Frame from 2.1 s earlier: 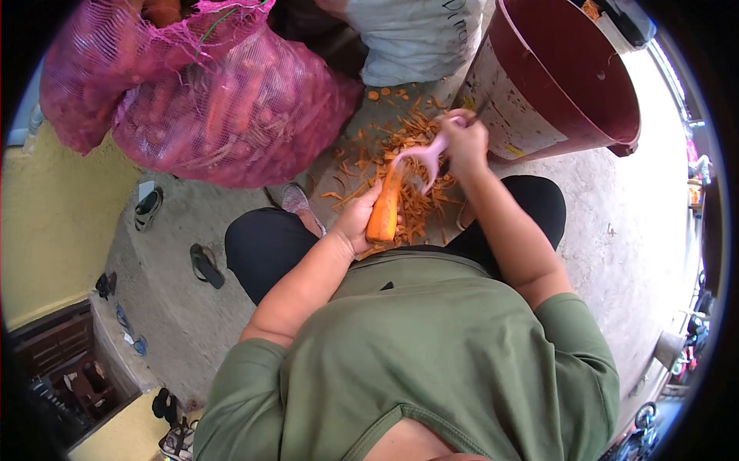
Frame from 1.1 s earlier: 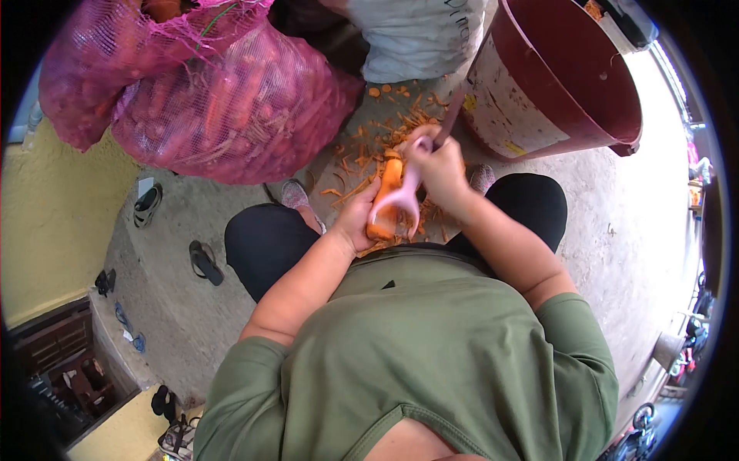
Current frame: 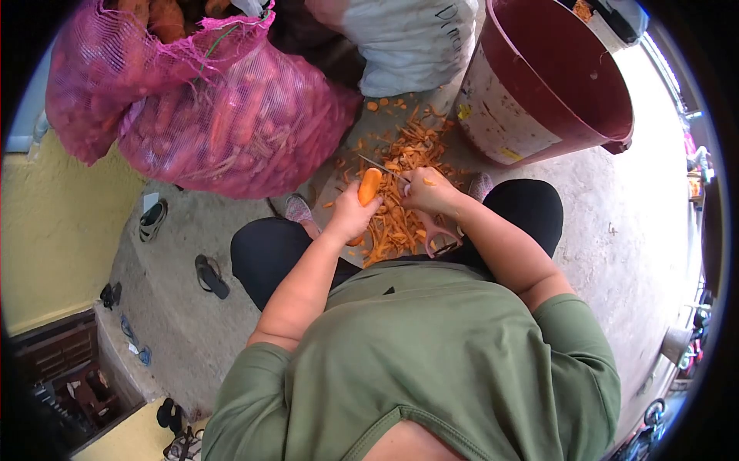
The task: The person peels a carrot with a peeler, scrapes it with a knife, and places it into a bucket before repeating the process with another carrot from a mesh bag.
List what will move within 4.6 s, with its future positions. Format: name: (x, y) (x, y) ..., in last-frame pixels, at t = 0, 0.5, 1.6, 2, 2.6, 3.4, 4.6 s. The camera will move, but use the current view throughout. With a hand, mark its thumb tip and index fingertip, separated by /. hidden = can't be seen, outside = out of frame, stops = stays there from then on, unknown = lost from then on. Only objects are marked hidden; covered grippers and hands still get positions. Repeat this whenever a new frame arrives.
orange carrot: (368, 189) (371, 188) (382, 175) (379, 191) (372, 185) (372, 179) (385, 201)
pink vegetable peeler: (431, 227) (438, 228) (417, 212) (434, 225) (433, 230) (435, 231) (440, 218)
small kitchen knife: (389, 172) (398, 182) (408, 137) (388, 171) (385, 181) (387, 180) (411, 167)
left hand: (377, 199)/(367, 188) (382, 197)/(367, 185) (365, 181)/(369, 166) (392, 206)/(386, 189) (382, 195)/(371, 182) (388, 186)/(383, 175) (400, 209)/(398, 192)
right hand: (406, 204)/(409, 195) (413, 210)/(414, 200) (392, 185)/(388, 171) (404, 202)/(401, 190) (404, 209)/(405, 201) (407, 200)/(405, 193) (420, 195)/(420, 189)

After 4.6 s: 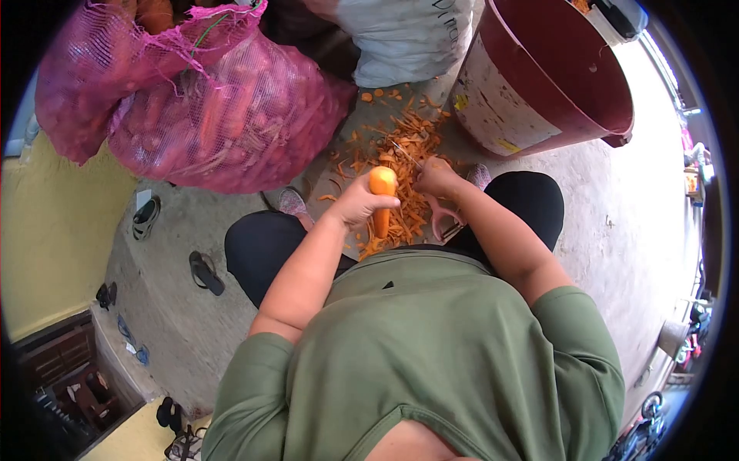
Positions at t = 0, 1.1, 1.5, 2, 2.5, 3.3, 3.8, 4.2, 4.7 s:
orange carrot: (382, 194) (371, 177) (381, 189) outside hidden hidden hidden hidden hidden
large orange carrot: (120, 7) (120, 7) (120, 7) (120, 7) outside (140, 19) (390, 171) (379, 173) (386, 194)
pink vegetable peeler: (438, 211) (435, 228) (443, 217) (447, 215) (444, 214) (434, 199) (421, 181) (451, 133) (430, 134)
small kitchen knife: (408, 158) (383, 176) (404, 174) (423, 173) (416, 172) (423, 153) (434, 111) (519, 95) (489, 98)
left hand: (398, 202)/(396, 184) (385, 194)/(382, 172) (397, 196)/(393, 182) (485, 109)/(498, 56) (134, 3)/(100, 11) (87, 41)/(83, 43) (354, 165)/(378, 168) (357, 164)/(391, 173) (370, 179)/(395, 188)
right hand: (418, 187)/(418, 181) (402, 193)/(401, 187) (431, 197)/(430, 191) (434, 190)/(437, 185) (429, 187)/(432, 179) (424, 168)/(428, 163) (414, 141)/(417, 131) (464, 96)/(476, 100) (443, 102)/(451, 101)

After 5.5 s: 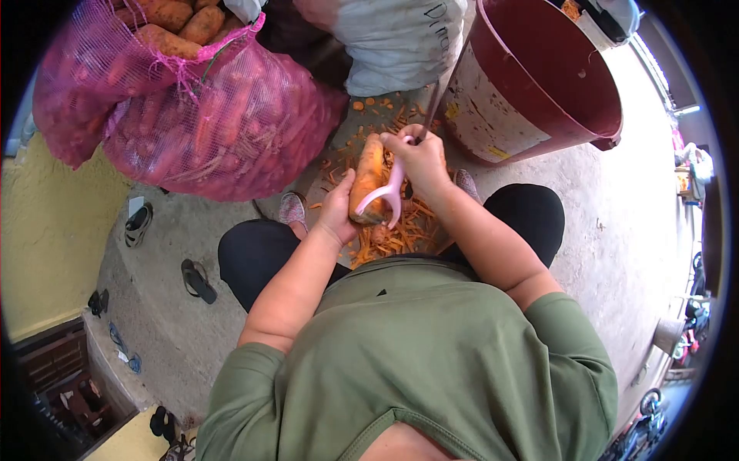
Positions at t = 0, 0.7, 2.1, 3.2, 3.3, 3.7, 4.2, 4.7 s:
large orange carrot: (369, 180) (385, 203) (379, 195) (369, 193) (367, 195) (368, 220) (373, 213) (375, 217)
pink vegetable peeler: (391, 188) (415, 147) (431, 137) (442, 148) (430, 154) (389, 174) (391, 181) (399, 176)
small kitchen knife: (430, 114) hidden (452, 89) (493, 105) (481, 96) (416, 108) (418, 104) (427, 101)
left hand: (350, 169)/(379, 173) (370, 185)/(391, 194) (366, 183)/(389, 192) (354, 176)/(381, 185) (352, 178)/(381, 186) (353, 194)/(378, 199) (364, 188)/(389, 199) (365, 185)/(391, 197)
right hand: (387, 137)/(399, 142) (423, 114)/(432, 113) (442, 102)/(450, 105) (456, 113)/(462, 119) (440, 111)/(445, 118) (385, 127)/(395, 128) (387, 128)/(397, 131) (394, 127)/(404, 129)

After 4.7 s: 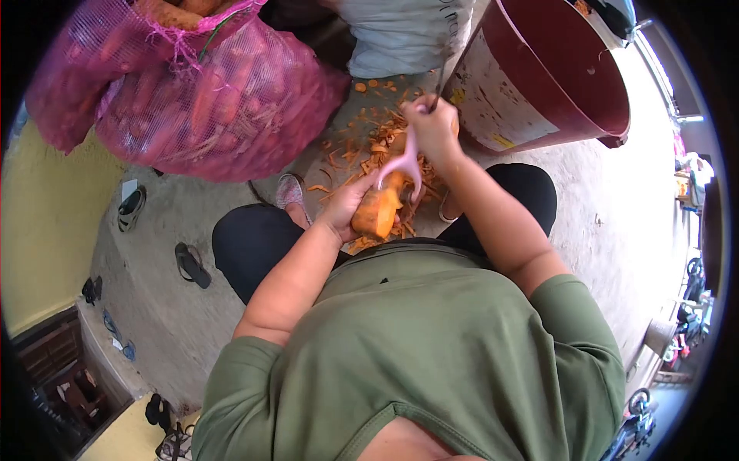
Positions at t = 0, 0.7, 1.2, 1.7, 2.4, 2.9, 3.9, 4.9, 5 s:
pink vegetable peeler: (408, 159) (442, 113) (411, 140) (401, 173) (434, 116) (437, 116) (427, 120) stops
small kitchen knife: (440, 83) (442, 84) (444, 85) (430, 94) (464, 74) hidden hidden hidden hidden
right hand: (405, 108)/(414, 110) (457, 80)/(467, 85) (415, 95)/(423, 99) (400, 116)/(408, 119) (449, 84)/(459, 90) (454, 83)/(462, 90) (438, 82)/(449, 89) stops

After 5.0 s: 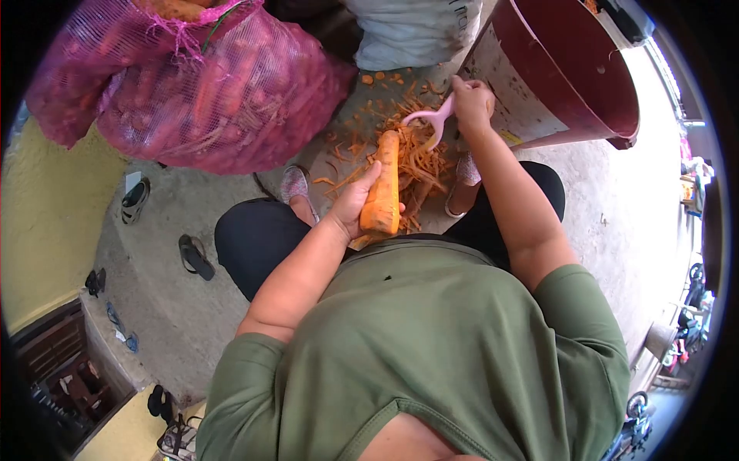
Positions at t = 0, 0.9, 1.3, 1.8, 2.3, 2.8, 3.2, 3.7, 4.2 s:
large orange carrot: (383, 184) (391, 195) (390, 188) (385, 182) (390, 195) (390, 189) (391, 192) (378, 170) (386, 190)
pink vegetable peeler: (439, 115) (427, 127) (411, 173) (411, 178) (432, 127) (444, 118) (438, 119) (397, 185) (427, 122)
small kitchen knife: hidden (453, 79) (439, 95) (438, 98) hidden hidden hidden (408, 130) hidden
left hand: (375, 163)/(398, 174) (383, 170)/(405, 180) (379, 163)/(404, 176) (371, 157)/(400, 164) (379, 171)/(403, 185) (381, 165)/(402, 175) (380, 167)/(403, 180) (365, 148)/(392, 155) (374, 165)/(397, 178)
right hand: (448, 76)/(458, 87) (434, 87)/(445, 92) (405, 116)/(418, 124) (407, 120)/(418, 130) (443, 87)/(452, 94) (456, 78)/(461, 88) (451, 80)/(462, 87) (384, 129)/(398, 137) (436, 81)/(447, 86)

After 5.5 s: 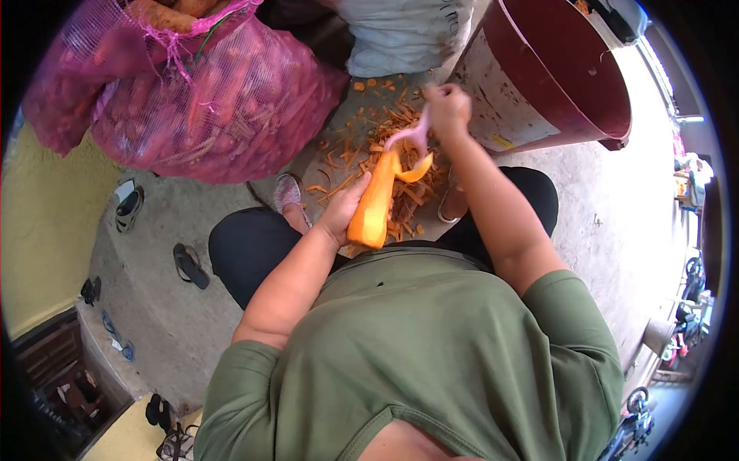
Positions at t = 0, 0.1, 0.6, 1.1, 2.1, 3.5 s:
large orange carrot: (376, 201) (385, 203) (383, 204) (361, 181) (401, 199) (340, 151)
pink vegetable peeler: (418, 131) (439, 114) (433, 122) (438, 214) (423, 213) (420, 216)
left hand: (367, 173)/(390, 190) (372, 177)/(395, 193) (373, 177)/(393, 198) (380, 188)/(372, 170) (399, 214)/(396, 191) (367, 174)/(357, 128)
right hand: (429, 87)/(437, 94) (455, 77)/(460, 88) (443, 82)/(453, 91) (411, 185)/(414, 181) (395, 204)/(401, 199) (412, 198)/(401, 191)

